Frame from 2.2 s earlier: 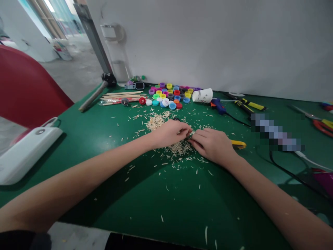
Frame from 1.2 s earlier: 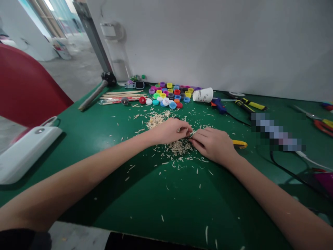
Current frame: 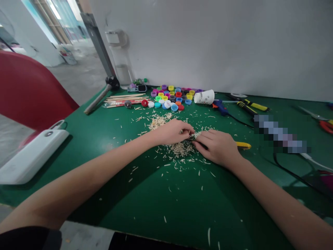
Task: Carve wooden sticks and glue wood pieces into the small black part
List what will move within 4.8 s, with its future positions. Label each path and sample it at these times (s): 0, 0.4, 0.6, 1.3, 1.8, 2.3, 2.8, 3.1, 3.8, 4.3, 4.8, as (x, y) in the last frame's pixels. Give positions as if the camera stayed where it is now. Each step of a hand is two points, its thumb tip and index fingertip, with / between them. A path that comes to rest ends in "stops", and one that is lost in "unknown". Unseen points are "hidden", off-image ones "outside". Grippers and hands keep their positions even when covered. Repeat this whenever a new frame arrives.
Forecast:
left hand: (189, 132)/(194, 135) (192, 131)/(194, 134) (193, 132)/(194, 135) (192, 136)/(196, 139) (192, 135)/(195, 138) (192, 135)/(197, 137) (190, 135)/(189, 132) stops

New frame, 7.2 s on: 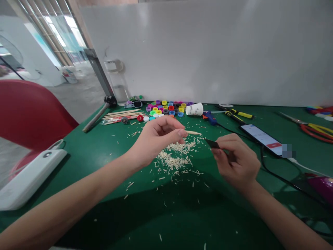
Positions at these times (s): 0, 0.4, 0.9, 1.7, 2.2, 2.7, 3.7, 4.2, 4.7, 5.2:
short wooden stick: (191, 133) (202, 141) (203, 144) (203, 143) (194, 142) (196, 147) (187, 152) (179, 138) (182, 143) (184, 147)
dark utility knife blade: (214, 144) (217, 143) (217, 143) (220, 145) (234, 143) (222, 151) (196, 161) (182, 168) (191, 150) (188, 155)
left hand: (187, 131)/(184, 131) (202, 150)/(196, 147) (204, 153)/(203, 149) (199, 147)/(199, 145) (194, 141)/(196, 140) (195, 143)/(200, 145) (192, 152)/(194, 155) (184, 136)/(185, 140) (187, 143)/(183, 146) (190, 144)/(184, 150)
right hand: (212, 149)/(214, 150) (213, 149)/(215, 148) (213, 149)/(215, 149) (217, 150)/(214, 151) (227, 146)/(226, 152) (219, 151)/(221, 156) (200, 161)/(202, 166) (187, 168)/(190, 169) (195, 152)/(198, 154) (190, 157)/(193, 158)

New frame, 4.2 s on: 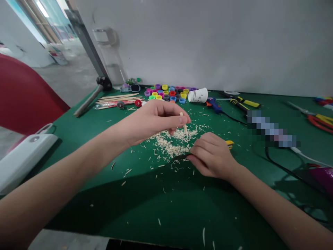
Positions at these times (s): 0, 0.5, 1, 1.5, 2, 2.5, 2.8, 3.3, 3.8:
short wooden stick: (184, 123) (186, 129) (188, 133) (183, 128) (189, 132) (200, 126) (192, 126) (193, 134) (195, 133)
dark utility knife blade: (183, 156) (195, 138) (190, 143) (195, 137) (196, 140) (183, 158) (200, 144) (198, 141) (183, 149)
left hand: (190, 120)/(190, 125) (192, 129)/(187, 133) (195, 130)/(188, 137) (190, 125)/(183, 132) (196, 130)/(189, 136) (206, 122)/(204, 129) (199, 122)/(192, 129) (200, 129)/(189, 135) (205, 125)/(191, 133)
right hand: (189, 157)/(193, 157) (199, 139)/(202, 142) (192, 145)/(196, 146) (200, 138)/(203, 141) (199, 141)/(202, 144) (190, 154)/(196, 157) (205, 144)/(208, 148) (202, 141)/(205, 145) (191, 149)/(195, 151)

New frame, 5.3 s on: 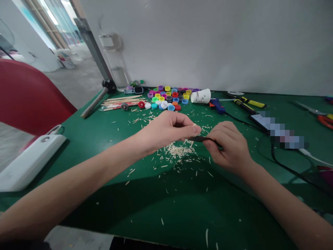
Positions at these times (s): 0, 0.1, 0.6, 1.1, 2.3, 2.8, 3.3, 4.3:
short wooden stick: (194, 134) (194, 134) (199, 137) (197, 138) (202, 139) (194, 126) (198, 137) (196, 129)
dark utility knife blade: (201, 139) (200, 140) (200, 145) (213, 138) (208, 146) (212, 139) (206, 142) (216, 139)
left hand: (203, 132)/(192, 138) (204, 132)/(194, 139) (207, 138)/(195, 142) (208, 133)/(195, 138) (213, 132)/(200, 140) (205, 117)/(193, 129) (211, 131)/(198, 138) (205, 119)/(195, 131)
right hand: (203, 139)/(208, 145) (204, 141)/(208, 147) (204, 144)/(209, 150) (215, 140)/(218, 145) (204, 149)/(209, 154) (212, 141)/(216, 146) (207, 143)/(211, 149) (216, 141)/(219, 146)

